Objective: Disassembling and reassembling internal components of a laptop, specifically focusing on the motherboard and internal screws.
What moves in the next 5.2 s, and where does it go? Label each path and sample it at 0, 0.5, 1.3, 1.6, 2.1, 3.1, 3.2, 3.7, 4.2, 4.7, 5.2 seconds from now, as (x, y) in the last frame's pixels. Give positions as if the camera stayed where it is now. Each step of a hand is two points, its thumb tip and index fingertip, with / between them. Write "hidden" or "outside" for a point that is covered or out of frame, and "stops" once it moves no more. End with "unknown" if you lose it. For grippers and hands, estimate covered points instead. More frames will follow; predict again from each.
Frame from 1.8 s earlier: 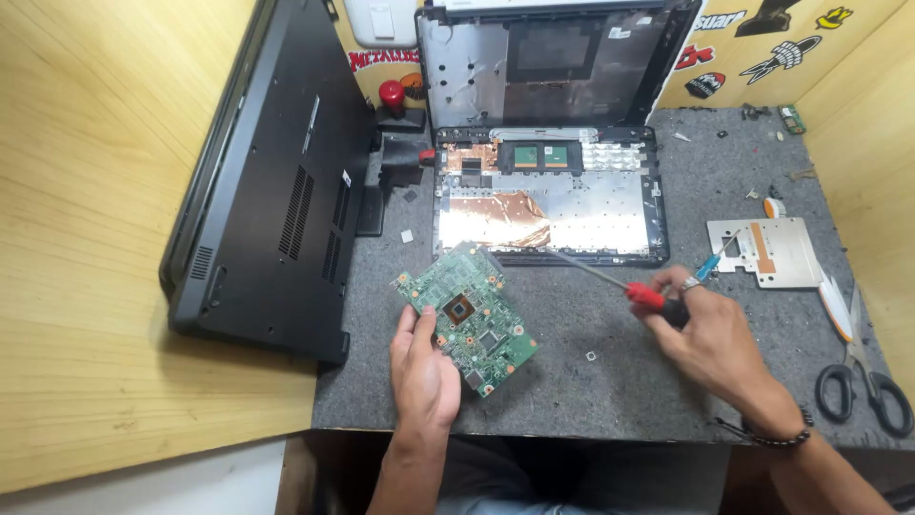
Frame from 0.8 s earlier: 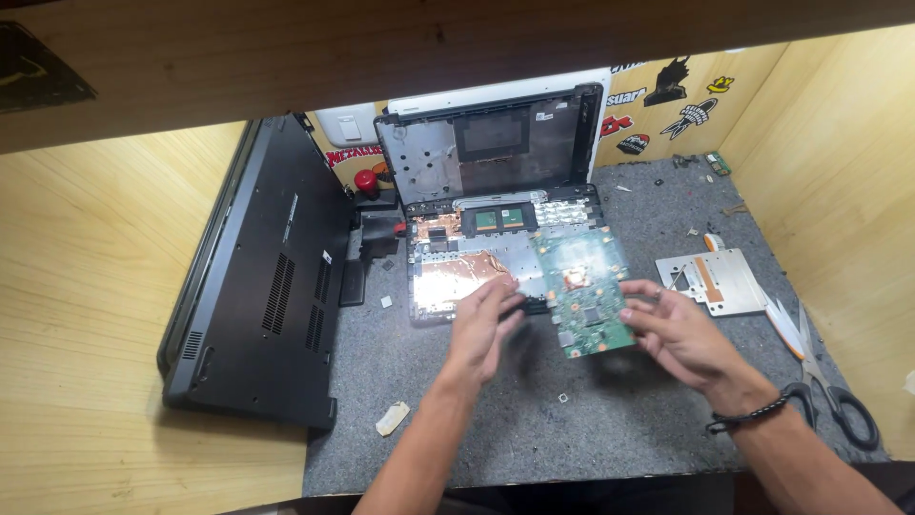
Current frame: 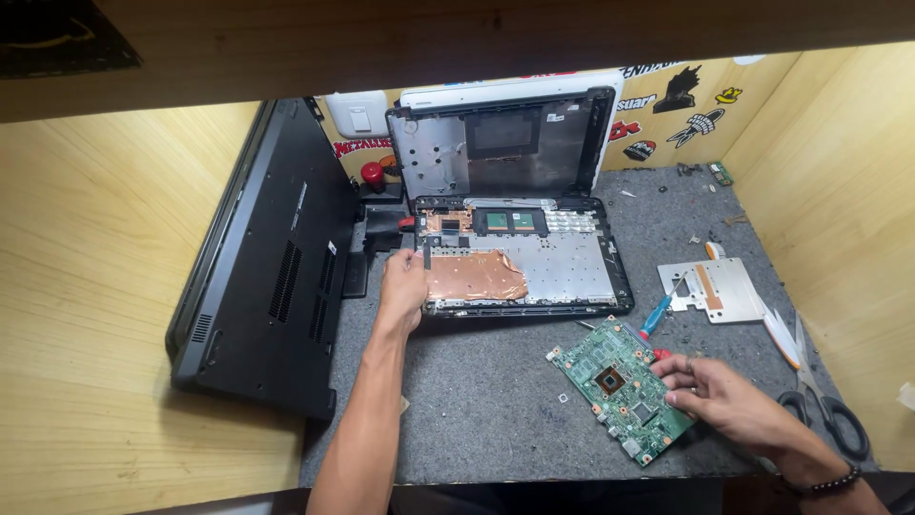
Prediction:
laptop chassis with copper foil: (518, 257) (497, 305) (374, 280) (476, 348) (479, 304) (486, 363) (494, 363) (487, 368) (504, 360) (514, 362) (512, 360)
black L-shaped laptop battery: hidden hidden (537, 260) (543, 226) (658, 200) (518, 335) (530, 330) (490, 317) (458, 319) stops
left hand: (417, 255)/(425, 253) (351, 324)/(373, 320) (275, 390)/(265, 369) (339, 392)/(341, 376) (365, 356)/(375, 343) (446, 469)/(445, 498) (448, 474)/(466, 497) (407, 343)/(412, 345) (429, 292)/(420, 259) (429, 307)/(432, 277) (425, 308)/(428, 278)
right hand: (666, 395)/(650, 380) (657, 294)/(660, 274) (529, 296)/(528, 242) (597, 282)/(593, 225) (707, 255)/(732, 188) (566, 389)/(581, 337) (579, 385)/(596, 332) (502, 376)/(553, 355) (434, 424)/(477, 353) (469, 420)/(474, 351) (473, 418)/(478, 350)

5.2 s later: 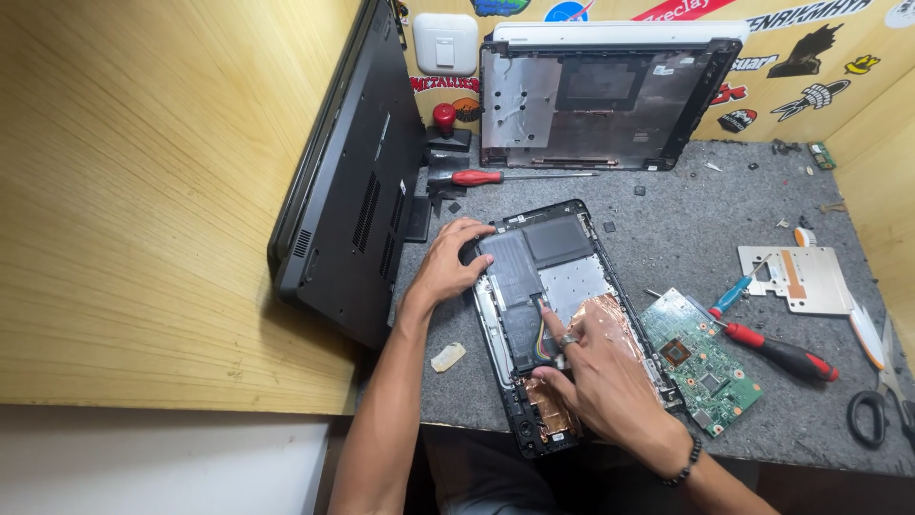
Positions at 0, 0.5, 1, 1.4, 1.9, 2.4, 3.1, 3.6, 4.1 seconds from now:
green motherboard: (693, 362) (693, 362) (693, 362) (693, 362) (697, 355) (759, 388) (682, 284) (756, 250) (816, 226)
laptop chassis with copper foil: (569, 323) (566, 332) (566, 321) (583, 265) (548, 250) (531, 271) (570, 293) (585, 293) (585, 293)
black L-shaped laptop battery: (522, 276) (524, 280) (504, 310) (525, 281) (507, 274) (501, 291) (583, 302) stops
black vented laptop bottom cover: (357, 190) (357, 190) (357, 190) (357, 190) (357, 190) (357, 190) (467, 229) (470, 212) (391, 198)
left hand: (490, 260)/(494, 230) (505, 215)/(495, 230) (439, 264)/(448, 289) (487, 285)/(475, 260) (454, 287)/(440, 272) (452, 300)/(436, 286) (476, 299)/(456, 274) (457, 324)/(474, 252) (356, 355)/(400, 265)
right hand: (536, 374)/(547, 308) (646, 479)/(668, 430) (694, 385)/(709, 332) (771, 262)/(733, 219) (691, 420)/(749, 330) (797, 462)/(833, 337) (688, 342)/(762, 258) (759, 305)/(824, 255) (796, 274)/(896, 228)

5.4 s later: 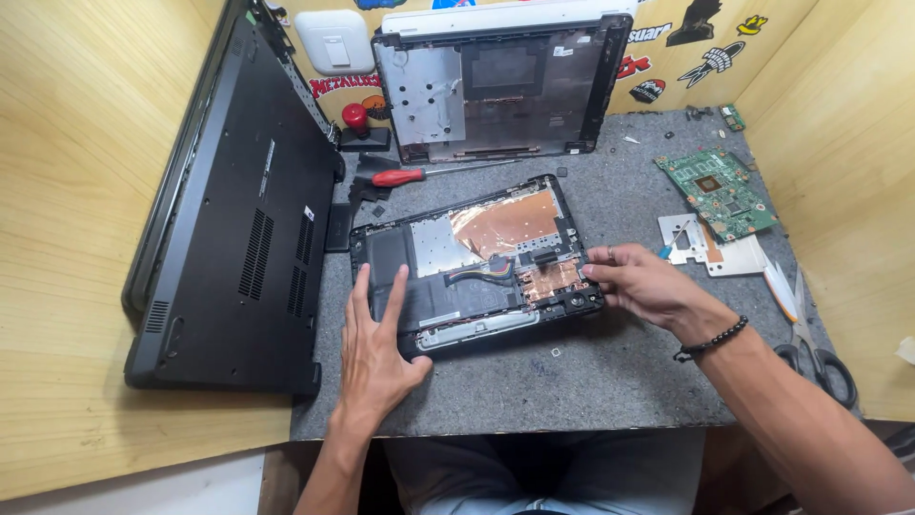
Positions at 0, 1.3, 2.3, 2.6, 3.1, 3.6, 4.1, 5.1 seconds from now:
laptop chassis with copper foil: (475, 266) (484, 251) (476, 250) (477, 240) (483, 246) (483, 248) (482, 244) (475, 259)
left hand: (420, 362)/(402, 264) (447, 348)/(375, 286) (461, 335)/(460, 305) (462, 333)/(461, 309) (466, 340)/(458, 311) (467, 339)/(458, 308) (467, 341)/(457, 308) (597, 211)/(584, 178)
right hand: (586, 271)/(572, 267) (532, 395)/(522, 400) (472, 324)/(469, 317) (468, 325)/(484, 327) (464, 325)/(472, 309) (467, 324)/(470, 309) (476, 316)/(475, 305) (685, 321)/(684, 303)

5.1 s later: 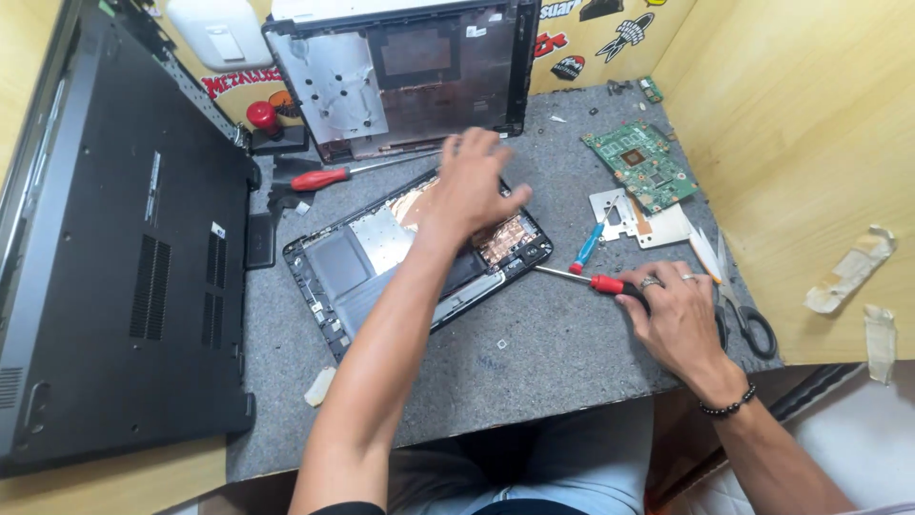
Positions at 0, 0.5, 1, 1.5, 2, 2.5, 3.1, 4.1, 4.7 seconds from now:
red and black screwdriver: (612, 286) (668, 246) (640, 266) (640, 266) (631, 255) (661, 242) (637, 244) (631, 252) (631, 252)
laptop chassis with copper foil: (415, 260) (419, 254) (417, 260) (427, 263) (421, 268) (418, 261) (438, 282) (445, 283) (454, 289)
black vented laptop bottom cover: (131, 250) (131, 250) (105, 291) (231, 250) (103, 270) (134, 242) stops
left hand: (530, 200)/(514, 166) (539, 245)/(533, 192) (213, 77)/(163, 29) (134, 66)/(130, 46) (177, 65)/outside (430, 184)/(419, 191) (445, 206)/(436, 192) (354, 273)/(344, 240) (366, 276)/(357, 243)
right hand: (624, 299)/(621, 282) (659, 263)/(683, 234) (547, 272)/(565, 233) (531, 284)/(545, 239) (618, 288)/(605, 258) (626, 280)/(625, 267) (615, 273)/(613, 269) (454, 218)/(447, 212) (443, 246)/(449, 243)

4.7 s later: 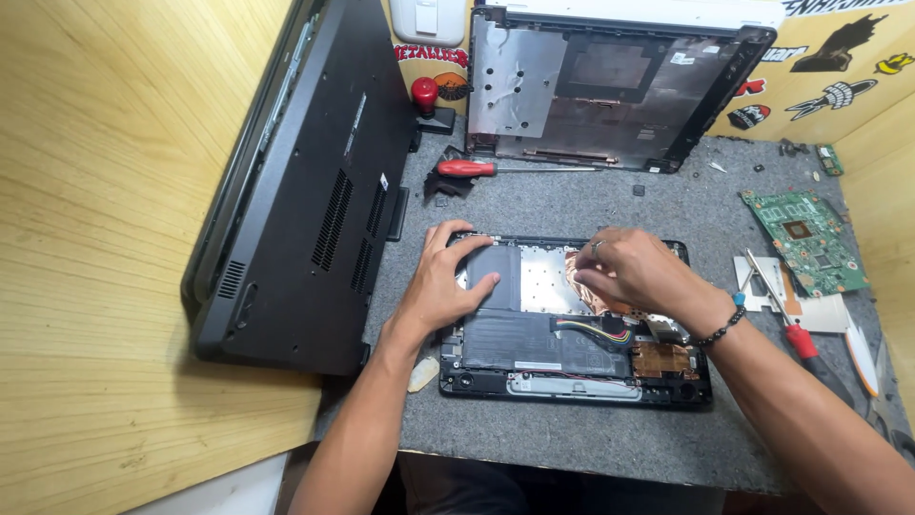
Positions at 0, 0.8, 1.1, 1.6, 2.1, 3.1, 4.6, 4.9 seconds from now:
red and black screwdriver: (802, 343) (802, 343) (802, 343) (802, 343) (802, 343) (802, 343) (827, 311) (749, 206)
right hand: (579, 273)/(583, 270) (585, 277)/(593, 279) (578, 277)/(585, 280) (507, 251)/(511, 237) (508, 252)/(511, 236) (504, 251)/(505, 242) (841, 350)/(856, 320) (854, 201)/(797, 180)

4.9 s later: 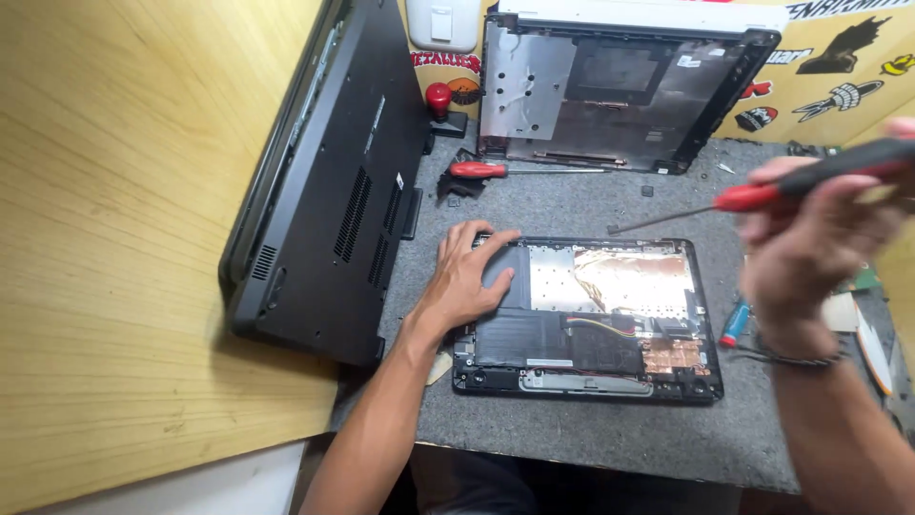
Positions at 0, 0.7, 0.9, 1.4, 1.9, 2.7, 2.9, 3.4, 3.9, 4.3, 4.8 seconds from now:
red and black screwdriver: (758, 196) (567, 189) (566, 188) (565, 189) (555, 185) (538, 180) (546, 167) (541, 159) (544, 160) (580, 192) (594, 292)
left hand: (510, 271)/(517, 235) (515, 271)/(517, 248) (515, 271)/(517, 248) (514, 271)/(517, 247) (515, 270)/(518, 244) (578, 157)/(574, 108) (579, 151)/(573, 103) (575, 141)/(582, 107) (584, 146)/(587, 111) (619, 159)/(623, 145) (643, 278)/(633, 274)
right hand: (861, 189)/(806, 172) (590, 176)/(612, 122) (588, 176)/(610, 122) (586, 177)/(607, 124) (562, 174)/(581, 119) (539, 216)/(552, 228) (541, 220)/(548, 225) (534, 230)/(526, 221) (523, 229)/(524, 210) (558, 246)/(540, 242) (559, 288)/(545, 282)

